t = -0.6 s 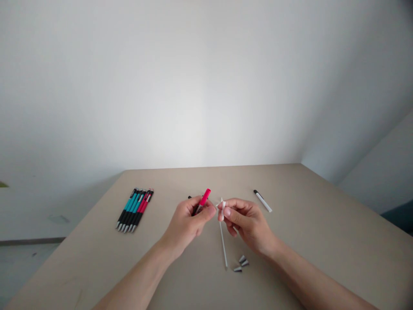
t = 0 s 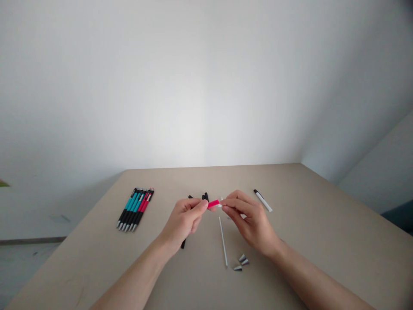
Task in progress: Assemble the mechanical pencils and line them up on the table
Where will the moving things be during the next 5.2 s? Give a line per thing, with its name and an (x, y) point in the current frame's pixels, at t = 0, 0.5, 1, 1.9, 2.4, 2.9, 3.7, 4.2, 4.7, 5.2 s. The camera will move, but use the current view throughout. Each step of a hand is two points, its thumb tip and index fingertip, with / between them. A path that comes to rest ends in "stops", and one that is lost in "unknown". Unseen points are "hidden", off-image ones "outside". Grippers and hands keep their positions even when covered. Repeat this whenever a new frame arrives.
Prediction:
red pencil barrel with black end: (206, 207) (210, 213) (211, 214) (197, 199) (185, 197) (204, 206) (206, 207) (204, 205) (207, 209) (210, 216)
thin white lead tube: (223, 242) (223, 242) (223, 242) (223, 242) (225, 243) (230, 242) (227, 238) (231, 208) (239, 210) (237, 194)
silver cone tip: (238, 268) (238, 268) (238, 268) (238, 268) (238, 268) (244, 278) (242, 273) stops
silver cone tip: (243, 257) (243, 257) (243, 257) (243, 257) (243, 257) (245, 257) (246, 247) (247, 242) stops
silver cone tip: (245, 262) (245, 262) (245, 262) (245, 262) (245, 262) (247, 261) (250, 245) (252, 239) stops
left hand: (209, 200)/(214, 213) (215, 207)/(217, 222) (216, 207)/(218, 222) (199, 193)/(203, 197) (185, 190)/(190, 191) (208, 207)/(213, 210) (209, 207)/(215, 209) (211, 207)/(215, 207) (215, 207)/(217, 214) (219, 214)/(218, 225)
right hand: (226, 207)/(217, 209) (231, 207)/(222, 207) (229, 209)/(220, 208) (221, 216)/(222, 220) (224, 230)/(229, 234) (226, 230)/(228, 234) (226, 231)/(225, 237) (227, 200)/(224, 196) (236, 193)/(230, 193) (232, 196)/(225, 203)

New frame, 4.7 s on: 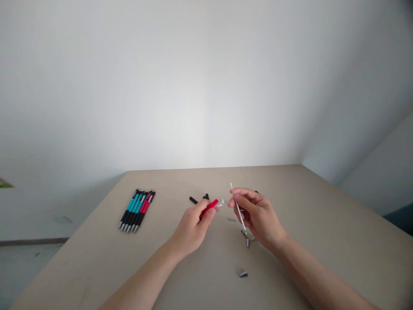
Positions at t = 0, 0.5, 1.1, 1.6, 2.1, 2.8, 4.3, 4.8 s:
red pencil barrel with black end: (207, 209) (210, 216) (212, 219) (214, 220) (219, 230) (212, 237) (197, 233) (197, 230)
thin white lead tube: (239, 210) (237, 194) (237, 197) (236, 200) (234, 203) (224, 213) (209, 204) (211, 204)
left hand: (215, 208)/(218, 215) (219, 215)/(218, 226) (221, 218)/(224, 227) (224, 218)/(227, 228) (232, 227)/(230, 238) (227, 218)/(227, 236) (209, 207)/(209, 215) (210, 208)/(211, 217)
right hand: (236, 194)/(230, 193) (231, 197)/(225, 203) (230, 201)/(224, 210) (235, 198)/(225, 205) (230, 199)/(225, 212) (222, 207)/(225, 229) (244, 206)/(241, 209) (238, 208)/(235, 211)

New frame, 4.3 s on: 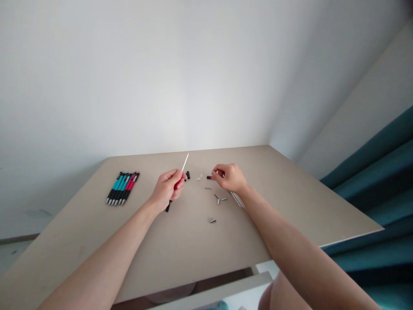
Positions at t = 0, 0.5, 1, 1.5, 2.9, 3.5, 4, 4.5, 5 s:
red pencil barrel with black end: (175, 191) (176, 190) (183, 186) (177, 186) (184, 199) (184, 197) (181, 197) (189, 184) (195, 187)
thin white lead tube: (183, 168) (185, 169) (190, 169) (178, 167) (198, 178) (195, 178) (204, 168) (207, 167) (205, 171)
small metal spring: (208, 188) (208, 188) (208, 188) (207, 188) (208, 166) (204, 168) hidden hidden hidden
left hand: (184, 172)/(185, 179) (186, 173)/(187, 181) (188, 172)/(189, 180) (179, 168)/(180, 178) (197, 182)/(194, 190) (196, 179)/(193, 188) (191, 182)/(193, 186) (185, 180)/(191, 184) (190, 175)/(193, 179)
right hand: (215, 173)/(213, 176) (210, 175)/(209, 178) (211, 189)/(207, 189) (207, 182)/(207, 183) (208, 160)/(206, 164) (199, 167)/(199, 173) (208, 160)/(208, 166) (211, 159)/(211, 164) (208, 161)/(208, 168)

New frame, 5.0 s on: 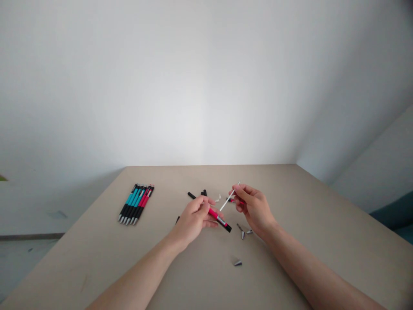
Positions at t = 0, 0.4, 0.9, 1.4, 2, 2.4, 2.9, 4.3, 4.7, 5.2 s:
red pencil barrel with black end: (217, 218) (203, 225) (198, 231) (197, 238) (193, 226) (194, 227) hidden hidden (202, 211) (203, 212)
thin white lead tube: (230, 197) (228, 201) (225, 211) (225, 210) (226, 209) (235, 198) (234, 199) (230, 210) (229, 215) (226, 213)
small white plastic insert: hidden hidden hidden (206, 218) (218, 215) (218, 215) (218, 215) (223, 215) (220, 207) (219, 204)
small white plastic insert: hidden hidden hidden hidden (215, 210) (223, 205) (223, 205) (223, 205) hidden hidden
left hand: (212, 201)/(215, 206) (214, 203)/(217, 200) (210, 203)/(215, 207) (208, 212)/(214, 219) (206, 216)/(208, 208) (210, 208)/(210, 208) (219, 224)/(223, 218) (219, 216)/(220, 219) (219, 204)/(218, 211) (218, 201)/(217, 213)
right hand: (234, 186)/(233, 194) (232, 188)/(231, 197) (226, 195)/(227, 204) (226, 194)/(227, 203) (228, 193)/(229, 202) (238, 185)/(239, 193) (237, 185)/(238, 193) (226, 193)/(230, 203) (223, 201)/(223, 207) (220, 207)/(220, 214)

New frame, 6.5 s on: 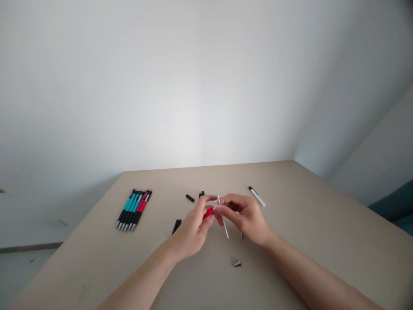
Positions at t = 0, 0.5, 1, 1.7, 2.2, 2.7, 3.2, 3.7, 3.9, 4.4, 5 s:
red pencil barrel with black end: (205, 217) (206, 218) (209, 215) (213, 224) (213, 227) (213, 226) (213, 227) (208, 236) (207, 239) (205, 234) (182, 217)
thin white lead tube: (223, 218) (223, 219) (234, 197) (220, 207) (220, 207) (219, 207) (221, 209) (213, 215) (212, 215) (212, 212) hidden
left hand: (216, 214)/(218, 201) (219, 216)/(221, 204) (218, 213)/(226, 212) (224, 218)/(225, 228) (226, 218)/(227, 225) (226, 218)/(229, 224) (226, 219)/(232, 223) (215, 201)/(222, 222) (212, 198)/(220, 222) (215, 202)/(215, 214) (185, 200)/(178, 200)
right hand: (217, 207)/(217, 214) (216, 210)/(213, 215) (236, 187)/(234, 191) (219, 206)/(217, 209) (219, 206)/(220, 215) (218, 205)/(219, 214) (222, 200)/(218, 211) (215, 201)/(218, 218) (214, 205)/(213, 220) (218, 201)/(211, 213) (220, 208)/(217, 211)

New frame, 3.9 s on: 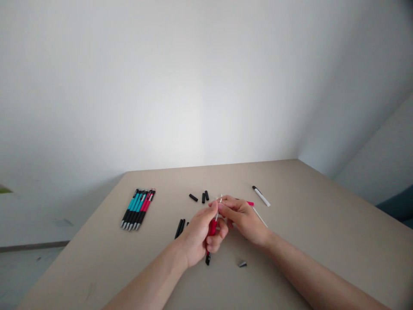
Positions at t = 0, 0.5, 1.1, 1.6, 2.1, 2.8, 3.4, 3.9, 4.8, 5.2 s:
red pencil barrel with black end: (211, 239) (209, 234) (186, 217) (172, 206) (191, 209) (195, 213) (194, 214) (193, 214) (194, 217) (192, 214)
thin white lead tube: (216, 215) (216, 212) hidden hidden (180, 197) (181, 199) stops
small white plastic insert: hidden hidden (221, 206) (221, 205) (206, 220) (208, 223) (206, 225) (204, 227) stops
left hand: (216, 198)/(224, 222) (219, 202)/(219, 213) (188, 199)/(181, 200) (175, 201)/(165, 194) (183, 194)/(182, 196) (182, 194)/(183, 197) (182, 193)/(182, 197) (185, 193)/(182, 197) (188, 197)/(183, 200) (187, 198)/(181, 200)
right hand: (218, 205)/(217, 220) (221, 200)/(215, 213) (224, 208)/(221, 210) (226, 206)/(220, 206) (213, 223)/(212, 227) (205, 228)/(210, 226) (205, 226)/(204, 230) (207, 230)/(204, 231) (209, 236)/(202, 229) (210, 233)/(204, 235)

